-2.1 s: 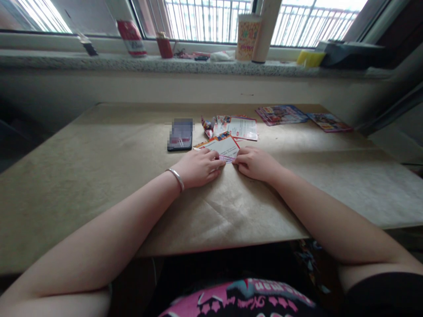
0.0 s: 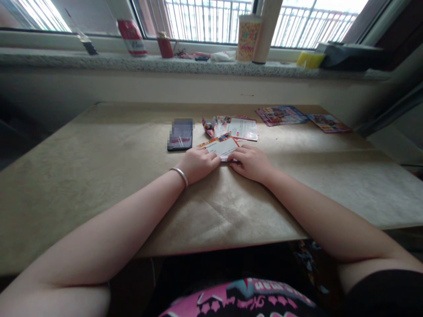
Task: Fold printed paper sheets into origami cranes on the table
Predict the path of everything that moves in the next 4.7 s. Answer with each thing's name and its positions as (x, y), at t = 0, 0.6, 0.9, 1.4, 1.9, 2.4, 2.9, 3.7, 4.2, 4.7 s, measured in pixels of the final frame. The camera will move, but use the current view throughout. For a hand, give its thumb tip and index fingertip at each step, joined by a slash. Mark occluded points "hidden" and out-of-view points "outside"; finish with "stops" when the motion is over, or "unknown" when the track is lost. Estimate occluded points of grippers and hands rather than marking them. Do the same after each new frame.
red-bordered printed origami sheet: (223, 148) (224, 152) (226, 152) (228, 151) (231, 148) (230, 148) (226, 153) (229, 153) stops
left hand: (216, 161)/(214, 164) (225, 163)/(218, 163) (224, 162)/(217, 165) (220, 157)/(214, 159) (217, 155)/(211, 157) (219, 157)/(213, 159) (223, 161)/(219, 164) (222, 162)/(218, 163) (219, 162)/(214, 163) (222, 168)/(226, 163)
right hand: (233, 164)/(229, 163) (231, 163)/(229, 163) (233, 165)/(231, 163) (243, 161)/(241, 161) (252, 157)/(249, 157) (245, 156)/(246, 154) (233, 163)/(232, 166) (241, 163)/(241, 166) (249, 162)/(249, 164) (242, 166)/(241, 167)

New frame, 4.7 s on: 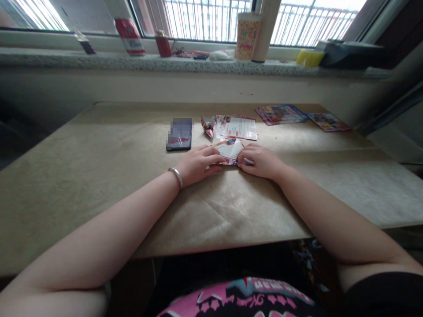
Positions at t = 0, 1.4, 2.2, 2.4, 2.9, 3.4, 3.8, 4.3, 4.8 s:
right hand: (241, 166)/(240, 166) (247, 151)/(242, 141) (247, 149)/(246, 155) (244, 152)/(242, 156) (238, 167)/(238, 160) (238, 167)/(236, 168) (242, 165)/(232, 167) (241, 158)/(242, 160) (243, 157)/(246, 159)

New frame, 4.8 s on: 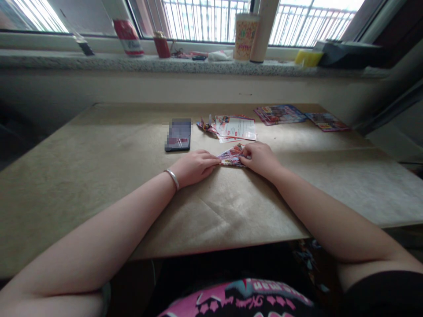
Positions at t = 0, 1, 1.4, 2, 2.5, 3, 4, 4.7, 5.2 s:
right hand: (242, 157)/(245, 159) (232, 160)/(237, 161) (232, 159)/(237, 160) (236, 157)/(241, 159) (233, 159)/(238, 161) (233, 159)/(237, 161) (233, 159)/(238, 162) (231, 158)/(235, 159) (236, 158)/(239, 159)

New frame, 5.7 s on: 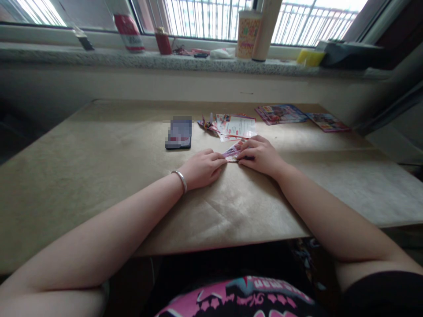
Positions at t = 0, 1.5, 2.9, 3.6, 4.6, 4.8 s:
right hand: (239, 161)/(238, 159) (240, 157)/(235, 157) (237, 164)/(231, 164) (246, 158)/(240, 161) (259, 153)/(253, 154) (248, 155)/(244, 153)

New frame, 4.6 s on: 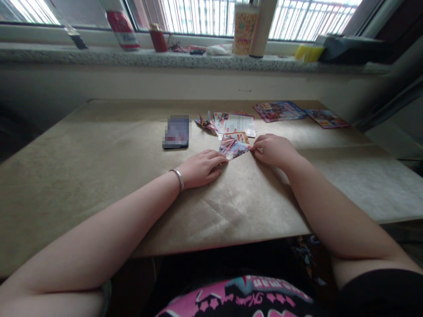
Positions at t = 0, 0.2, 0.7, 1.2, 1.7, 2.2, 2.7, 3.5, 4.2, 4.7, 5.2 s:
red-bordered printed origami sheet: (235, 145) (233, 144) (231, 145) (229, 146) (228, 147) (228, 146) (228, 147) (226, 145) stops
left hand: (221, 171)/(229, 163) (225, 171)/(231, 162) (221, 170)/(227, 166) (216, 169)/(218, 172) (212, 170)/(216, 173) (215, 169)/(218, 172) (214, 169)/(220, 171) (222, 171)/(228, 167) stops
right hand: (257, 151)/(252, 152) (246, 153)/(242, 151) (236, 160)/(230, 161) (236, 160)/(231, 161) (233, 163)/(225, 163) (229, 167)/(223, 166) (237, 158)/(236, 159) (231, 163)/(228, 165) (232, 161)/(229, 160) (237, 157)/(237, 156) (232, 163)/(226, 163)

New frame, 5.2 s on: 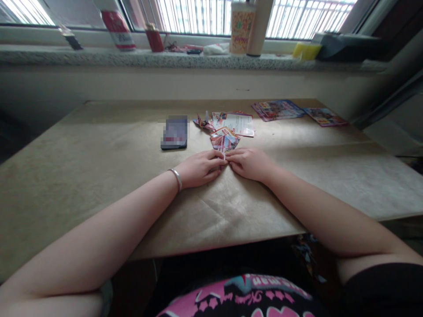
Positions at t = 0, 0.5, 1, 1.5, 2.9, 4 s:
red-bordered printed origami sheet: (224, 142) (224, 143) (224, 147) (224, 147) (226, 155) (223, 156)
left hand: (221, 172)/(228, 166) (220, 171)/(228, 165) (215, 171)/(225, 171) (211, 162)/(217, 164) (215, 163)/(220, 158) (206, 152)/(209, 143)
right hand: (231, 163)/(225, 163) (236, 152)/(234, 149) (237, 148)/(237, 143) (235, 150)/(233, 136) (230, 166)/(230, 149) (230, 166)/(234, 144)

